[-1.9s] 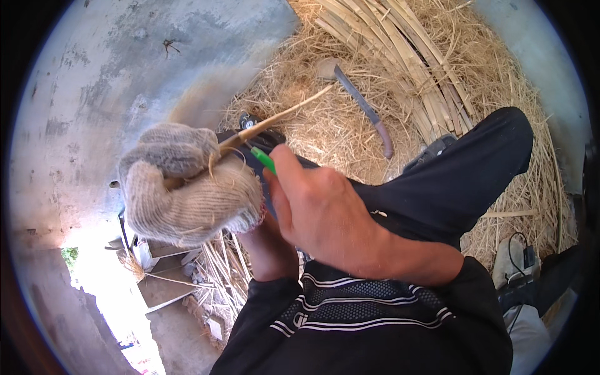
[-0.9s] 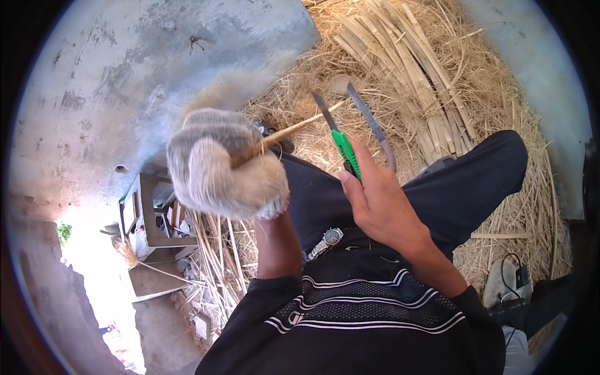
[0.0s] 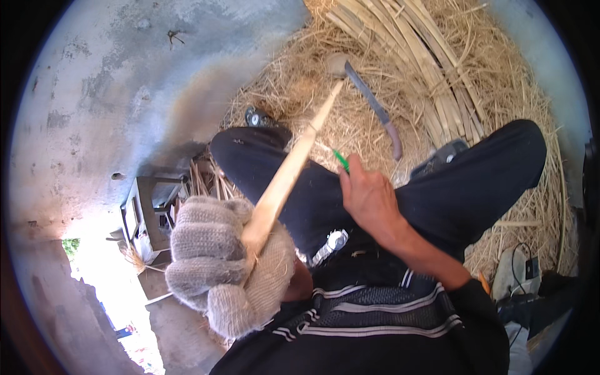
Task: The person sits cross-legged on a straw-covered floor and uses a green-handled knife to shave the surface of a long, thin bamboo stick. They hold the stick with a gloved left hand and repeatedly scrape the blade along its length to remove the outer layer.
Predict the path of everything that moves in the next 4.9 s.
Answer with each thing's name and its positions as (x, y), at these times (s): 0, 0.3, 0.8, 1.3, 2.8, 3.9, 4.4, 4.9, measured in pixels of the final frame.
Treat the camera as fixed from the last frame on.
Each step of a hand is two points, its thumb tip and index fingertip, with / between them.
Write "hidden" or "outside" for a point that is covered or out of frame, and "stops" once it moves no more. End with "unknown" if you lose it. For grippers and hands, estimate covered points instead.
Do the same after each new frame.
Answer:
long thin bamboo stick: (294, 163) (286, 158) (279, 148) (283, 144) (274, 161) (269, 160) (279, 154) (274, 147)
green-handled utility knife: (340, 159) (287, 203) (312, 156) (315, 147) (295, 183) (304, 173) (304, 189) (297, 155)
left hand: (242, 271)/(229, 252) (193, 245)/(187, 209) (160, 251)/(191, 236) (142, 252)/(190, 245) (141, 260)/(191, 243) (197, 224)/(197, 248) (219, 246)/(205, 250) (182, 229)/(186, 233)
right hand: (336, 175)/(348, 171) (290, 220)/(301, 207) (305, 167)/(321, 169) (301, 171)/(321, 174) (289, 205)/(310, 202) (296, 197)/(320, 198) (311, 197)/(330, 198) (305, 163)/(321, 167)

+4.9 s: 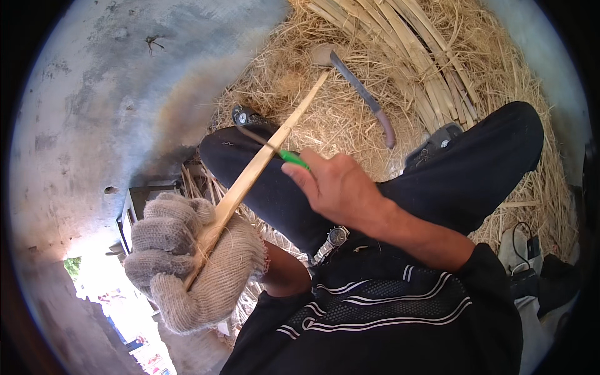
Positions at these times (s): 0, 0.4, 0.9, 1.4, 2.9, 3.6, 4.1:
long thin bamboo stick: (264, 156) (238, 171) (238, 159) (227, 145) (213, 126) (206, 136) (204, 120)
green-handled utility knife: (289, 157) (305, 133) (308, 129) hidden (295, 105) (281, 116) (318, 112)
left hand: (177, 255)/(181, 257) (143, 259)/(168, 241) (138, 259)/(151, 230) (113, 258)/(134, 234) (77, 209)/(100, 204) (88, 206)/(109, 208) (80, 193)/(98, 185)
right hand: (297, 165)/(314, 167) (304, 138)/(323, 142) (307, 131)/(321, 144) (295, 124)/(309, 138) (290, 107)/(303, 120) (268, 122)/(287, 131) (317, 112)/(329, 128)

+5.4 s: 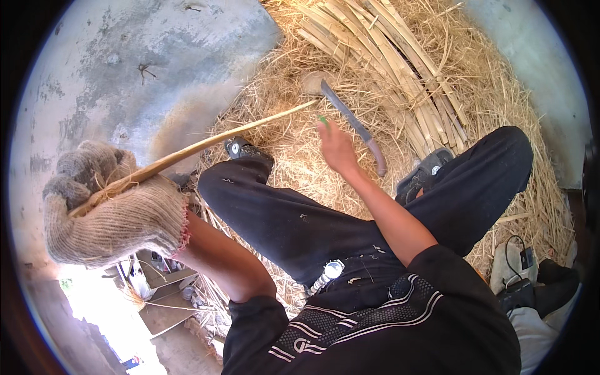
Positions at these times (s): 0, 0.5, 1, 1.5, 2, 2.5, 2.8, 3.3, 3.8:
long thin bamboo stick: (199, 146) (197, 126) (201, 117) (192, 132) (194, 120) (202, 112) (194, 112) (205, 104) (202, 85)
green-handled utility knife: (322, 120) (283, 121) (293, 123) (279, 133) (325, 127) (260, 123) (276, 118) (302, 118) (366, 141)
left hand: (61, 203)/(79, 180) (53, 140)/(78, 153) (47, 136)/(66, 151) (48, 149)/(63, 161) (45, 158)/(54, 128) (49, 144)/(61, 126) (60, 134)/(67, 141) (48, 109)/(53, 132) (40, 103)/(64, 105)
right hand: (321, 127)/(325, 138) (287, 127)/(298, 131) (289, 129)/(300, 132) (284, 144)/(297, 144) (316, 140)/(324, 142) (268, 130)/(279, 133) (276, 126)/(285, 127) (297, 124)/(303, 130) (362, 142)/(366, 139)

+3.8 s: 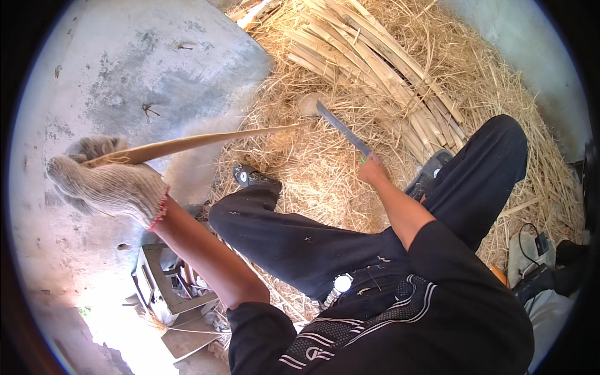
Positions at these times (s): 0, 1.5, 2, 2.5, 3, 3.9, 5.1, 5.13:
long thin bamboo stick: (195, 142) (190, 174) (194, 176) (202, 177) (205, 185) (202, 176) (198, 189) (199, 200)
green-handled utility knife: (363, 159) (327, 153) (277, 156) (312, 158) (293, 166) (280, 160) (386, 158) (390, 165)
left hand: (61, 166)/(82, 166) (59, 204)/(65, 206) (63, 206)/(70, 209) (64, 203)/(70, 206) (65, 226)/(72, 224) (66, 209)/(73, 211) (63, 212)/(76, 213) (65, 225)/(76, 222)
right hand: (359, 161)/(363, 157) (328, 168)/(330, 164) (291, 171)/(293, 168) (313, 165)/(316, 164) (290, 173)/(296, 174) (284, 170)/(289, 171) (364, 147)/(366, 149) (363, 148)/(367, 151)

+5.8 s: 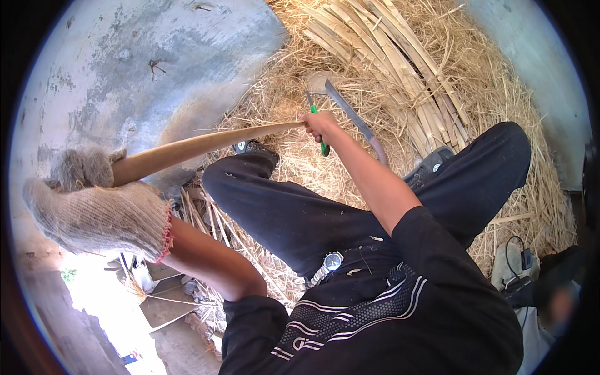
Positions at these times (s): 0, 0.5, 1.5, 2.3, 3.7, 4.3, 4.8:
long thin bamboo stick: (199, 145) (193, 155) (201, 147) (204, 156) (207, 140) (203, 154) (200, 151)
green-handled utility knife: (316, 116) (356, 111) (281, 136) (315, 135) (324, 133) (312, 129) (333, 121)
left hand: (48, 177)/(72, 168) (49, 191)/(70, 191) (44, 177)/(67, 162) (37, 170)/(64, 173) (39, 156)/(64, 160) (47, 188)/(75, 194) (48, 193)/(74, 186)
right hand: (304, 118)/(307, 125) (345, 116)/(353, 119) (287, 148)/(295, 148) (316, 141)/(321, 142) (317, 125)/(319, 140) (308, 137)/(312, 141) (316, 123)/(323, 133)

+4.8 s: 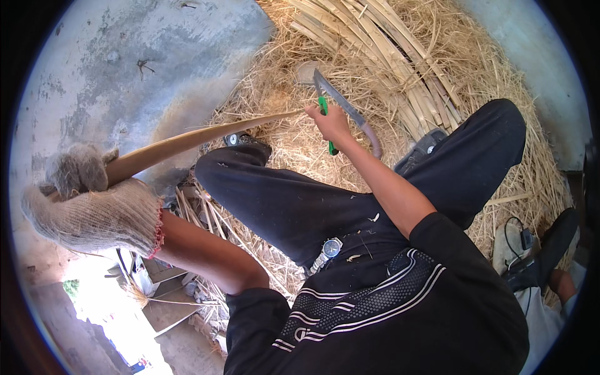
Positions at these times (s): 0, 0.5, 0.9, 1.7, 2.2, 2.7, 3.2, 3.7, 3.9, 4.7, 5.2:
long thin bamboo stick: (189, 140) (192, 151) (188, 153) (188, 142) (186, 152) (192, 140) (173, 155) (180, 176) (198, 241) (231, 207) (217, 193)
green-handled utility knife: (323, 107) (312, 102) (345, 112) (274, 128) (264, 134) (331, 139) (225, 167) (279, 148) (247, 179) (279, 187) (287, 160)
left hand: (39, 186)/(65, 178) (50, 195)/(67, 190) (51, 212)/(73, 205) (56, 204)/(66, 197) (56, 196)/(63, 193) (78, 178)/(67, 192) (47, 196)/(68, 213) (57, 189)/(83, 204) (65, 258)/(103, 277) (81, 268)/(112, 266) (62, 239)/(100, 246)
right hand: (306, 110)/(313, 120) (298, 110)/(303, 116) (333, 115)/(342, 110) (273, 139)/(282, 139) (275, 144)/(285, 142) (329, 145)/(335, 146) (235, 183)/(251, 178) (278, 160)/(290, 157) (253, 200)/(267, 190) (278, 204)/(293, 203) (285, 183)/(297, 180)

